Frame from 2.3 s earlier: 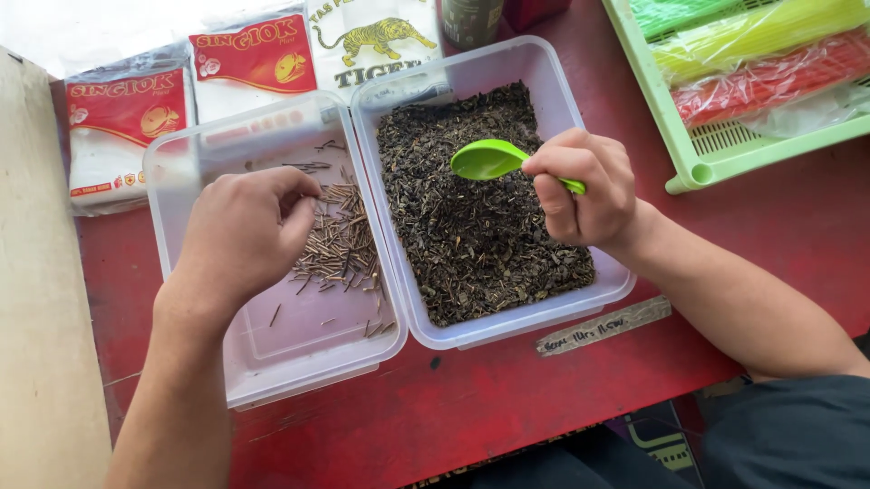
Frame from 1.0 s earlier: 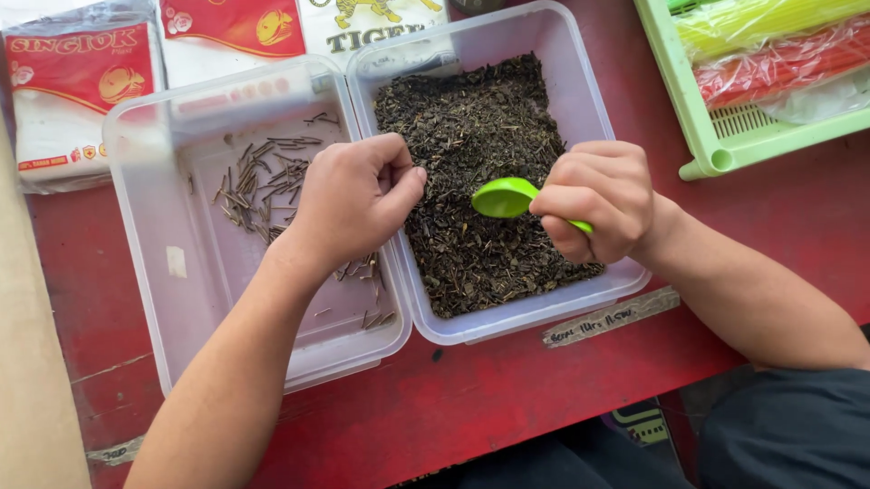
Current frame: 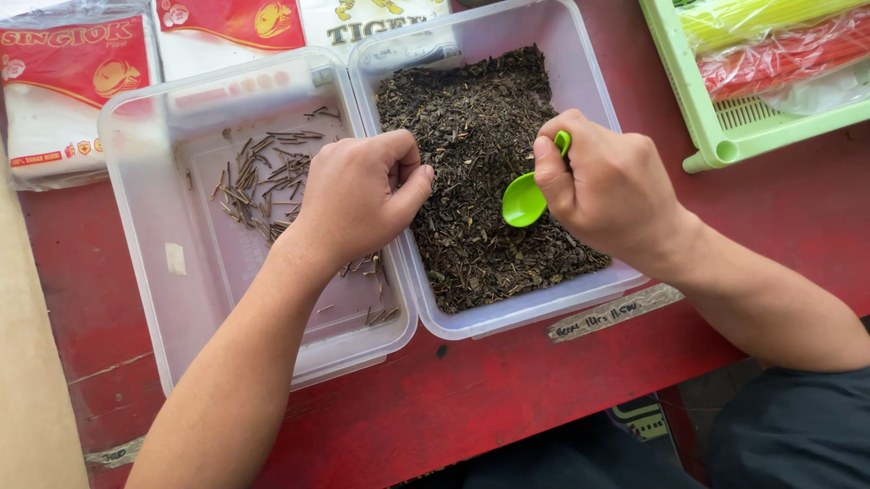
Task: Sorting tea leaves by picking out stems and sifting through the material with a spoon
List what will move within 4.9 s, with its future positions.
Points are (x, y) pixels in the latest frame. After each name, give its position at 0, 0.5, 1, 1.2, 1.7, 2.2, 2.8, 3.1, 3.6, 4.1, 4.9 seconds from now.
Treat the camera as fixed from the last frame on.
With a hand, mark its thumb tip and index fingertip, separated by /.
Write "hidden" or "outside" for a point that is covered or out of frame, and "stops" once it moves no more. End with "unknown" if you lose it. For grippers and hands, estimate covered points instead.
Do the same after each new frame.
green plastic spoon: (531, 190) (536, 136) (558, 106) (570, 129) (560, 159) (541, 201) (572, 136) (537, 185) (521, 185) (508, 179) (501, 184)
left hand: (432, 174)/(405, 185) (423, 172)/(403, 186) (423, 171)/(403, 187) (423, 170)/(404, 185) (424, 170)/(403, 184) (423, 171)/(402, 185) (424, 169)/(404, 186) (423, 171)/(403, 185) (422, 171)/(404, 186) (428, 181)/(409, 188) (435, 193)/(421, 199)
right hand: (541, 140)/(545, 155) (564, 120)/(560, 120) (589, 95)/(583, 93) (595, 103)/(598, 100) (583, 151)/(576, 149) (542, 174)/(552, 188) (609, 94)/(608, 113) (552, 158)/(558, 165) (538, 159)/(545, 166) (533, 163)/(533, 168) (537, 197)/(532, 191)

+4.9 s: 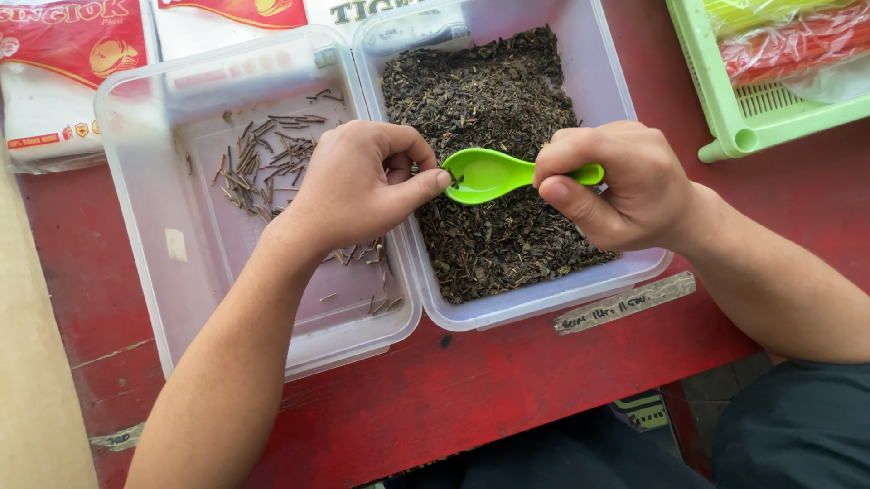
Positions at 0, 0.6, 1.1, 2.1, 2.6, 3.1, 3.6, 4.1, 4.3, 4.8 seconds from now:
green plastic spoon: (511, 173) (525, 136) (518, 128) (511, 126) (504, 135) (505, 139) (519, 122) (538, 103) (526, 130) (534, 147)
thin brown tea stem: (450, 178) (445, 171) (441, 164) hidden hidden (437, 157) (440, 159) hidden hidden hidden
left hand: (442, 181)/(427, 187) (433, 180)/(435, 180) (426, 171)/(435, 179) (425, 160)/(424, 174) (433, 165)/(429, 172) (430, 165)/(427, 171) (427, 168)/(426, 172) (420, 170)/(420, 177) (424, 163)/(416, 175) (425, 139)/(425, 160)
right hand: (549, 186)/(543, 180) (548, 167)/(552, 158) (546, 172)/(544, 159) (544, 181)/(527, 163) (552, 194)/(531, 178) (548, 194)/(525, 172) (568, 187)/(548, 163) (569, 150)/(568, 126) (562, 179)/(559, 143) (561, 207)/(553, 170)

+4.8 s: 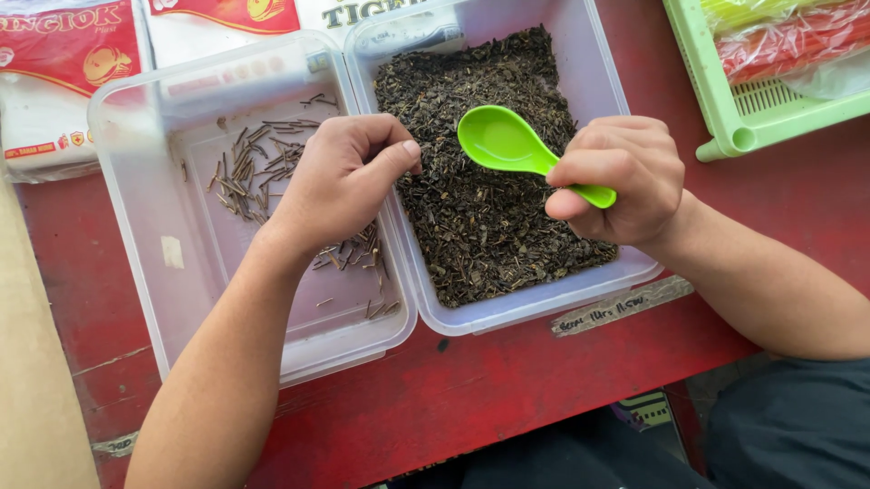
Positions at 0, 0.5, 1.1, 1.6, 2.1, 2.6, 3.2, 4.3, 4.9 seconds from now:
green plastic spoon: (527, 151) (509, 153) (504, 139) (515, 151) (521, 140) (524, 130) (527, 237) (522, 247) (542, 147)
left hand: (419, 143)/(419, 164) (416, 149)/(418, 165) (419, 175)/(425, 171) (378, 126)/(383, 150) (331, 202)/(307, 226) (383, 137)/(360, 154) (380, 157)/(373, 154) (381, 161)/(372, 162) (382, 161)/(370, 162)
right hand: (555, 211)/(548, 174) (529, 205)/(530, 183) (536, 189)/(528, 166) (560, 196)/(537, 164) (577, 176)/(558, 151) (564, 143)/(556, 129) (534, 180)/(528, 202) (518, 208)/(532, 221) (566, 92)/(568, 102)

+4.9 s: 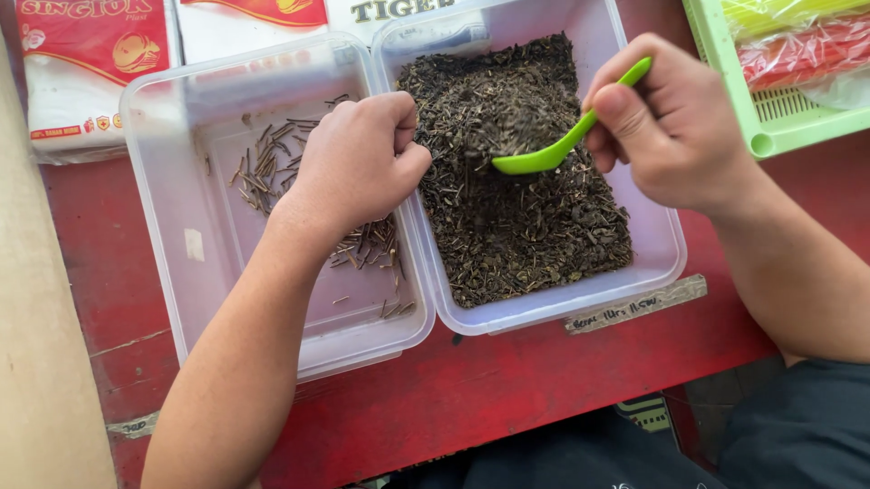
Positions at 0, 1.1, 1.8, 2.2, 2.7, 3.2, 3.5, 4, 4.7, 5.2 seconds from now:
green plastic spoon: (565, 144) (601, 179) (588, 129) (613, 139) (607, 115) (631, 184) (605, 214) (637, 140) (568, 147) (557, 78)
right hand: (593, 90)/(593, 101) (619, 111)/(622, 128) (633, 50)/(635, 68) (631, 58)/(670, 68) (634, 61)/(627, 78) (620, 156)/(632, 163) (568, 186)/(615, 191) (630, 97)/(650, 103) (552, 108)/(580, 109) (581, 47)/(576, 50)

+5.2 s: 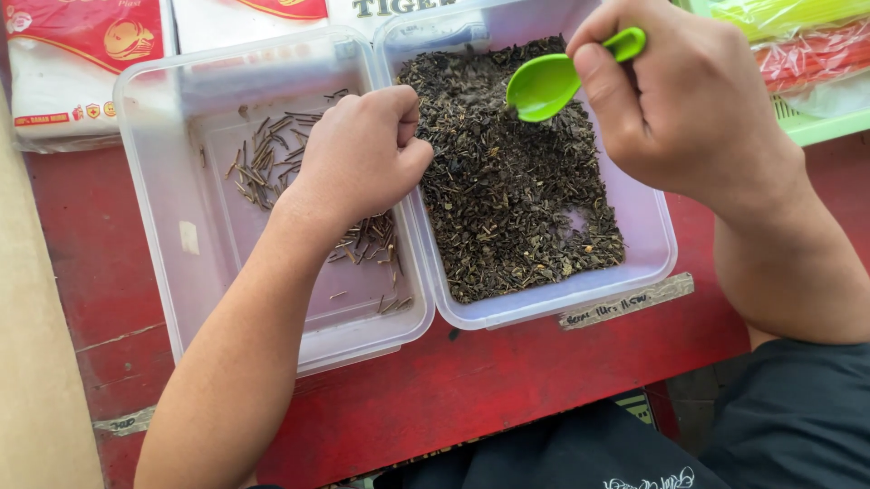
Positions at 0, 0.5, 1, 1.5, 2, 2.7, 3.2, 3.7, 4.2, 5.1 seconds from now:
green plastic spoon: (563, 77) (567, 87) (547, 177) (539, 183) (554, 171) (539, 178) (559, 156) (559, 139) (565, 110) (580, 94)
left hand: (407, 148)/(398, 149) (404, 149)/(395, 149) (404, 152)/(395, 151) (405, 150)/(394, 151) (404, 152)/(395, 150) (460, 151)/(412, 146) (499, 177)/(463, 180) (490, 172)/(470, 175) (475, 162)/(477, 160) (415, 155)/(389, 178)
right hand: (588, 48)/(582, 51) (612, 94)/(604, 83) (581, 177)/(568, 169) (564, 204)/(550, 190) (581, 182)/(574, 173) (560, 156)/(557, 158) (592, 117)/(578, 129) (603, 107)/(589, 115) (595, 143)/(586, 126) (607, 134)/(596, 117)

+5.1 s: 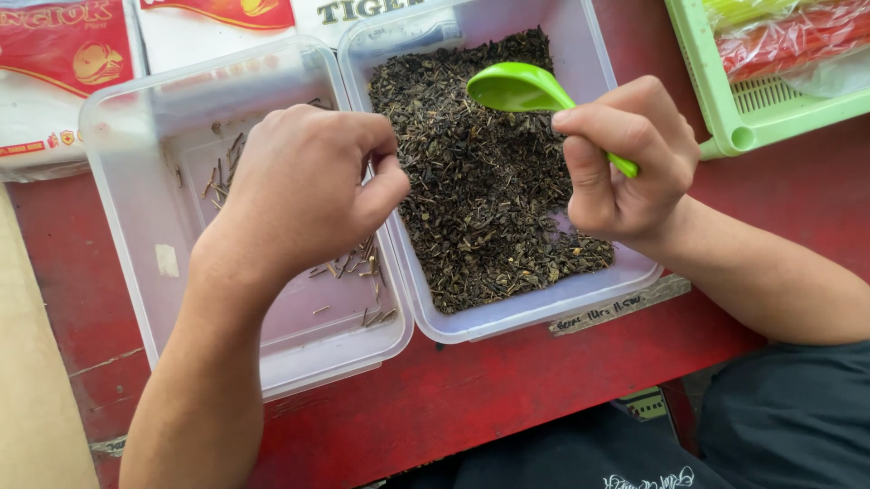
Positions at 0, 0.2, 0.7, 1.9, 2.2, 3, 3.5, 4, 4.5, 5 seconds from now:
green plastic spoon: (544, 95) (548, 90) (551, 117) (519, 102) (519, 104) (489, 157) (518, 123) (516, 119) (477, 132) (476, 132)
left hand: (379, 168)/(352, 193) (367, 161)/(340, 174) (370, 150)/(331, 180) (364, 158)/(347, 175) (390, 170)/(390, 169) (387, 173)/(390, 166) (384, 172)/(385, 170) (384, 174)/(388, 170) (392, 171)/(391, 166) (392, 174)/(390, 169)
right hand: (573, 137)/(564, 119) (578, 134)/(566, 117) (593, 142)/(581, 128) (544, 120)/(535, 110) (548, 119)/(539, 108) (513, 191)/(499, 176) (551, 145)/(545, 129) (554, 133)/(542, 120) (518, 168)/(493, 142) (513, 168)/(490, 146)

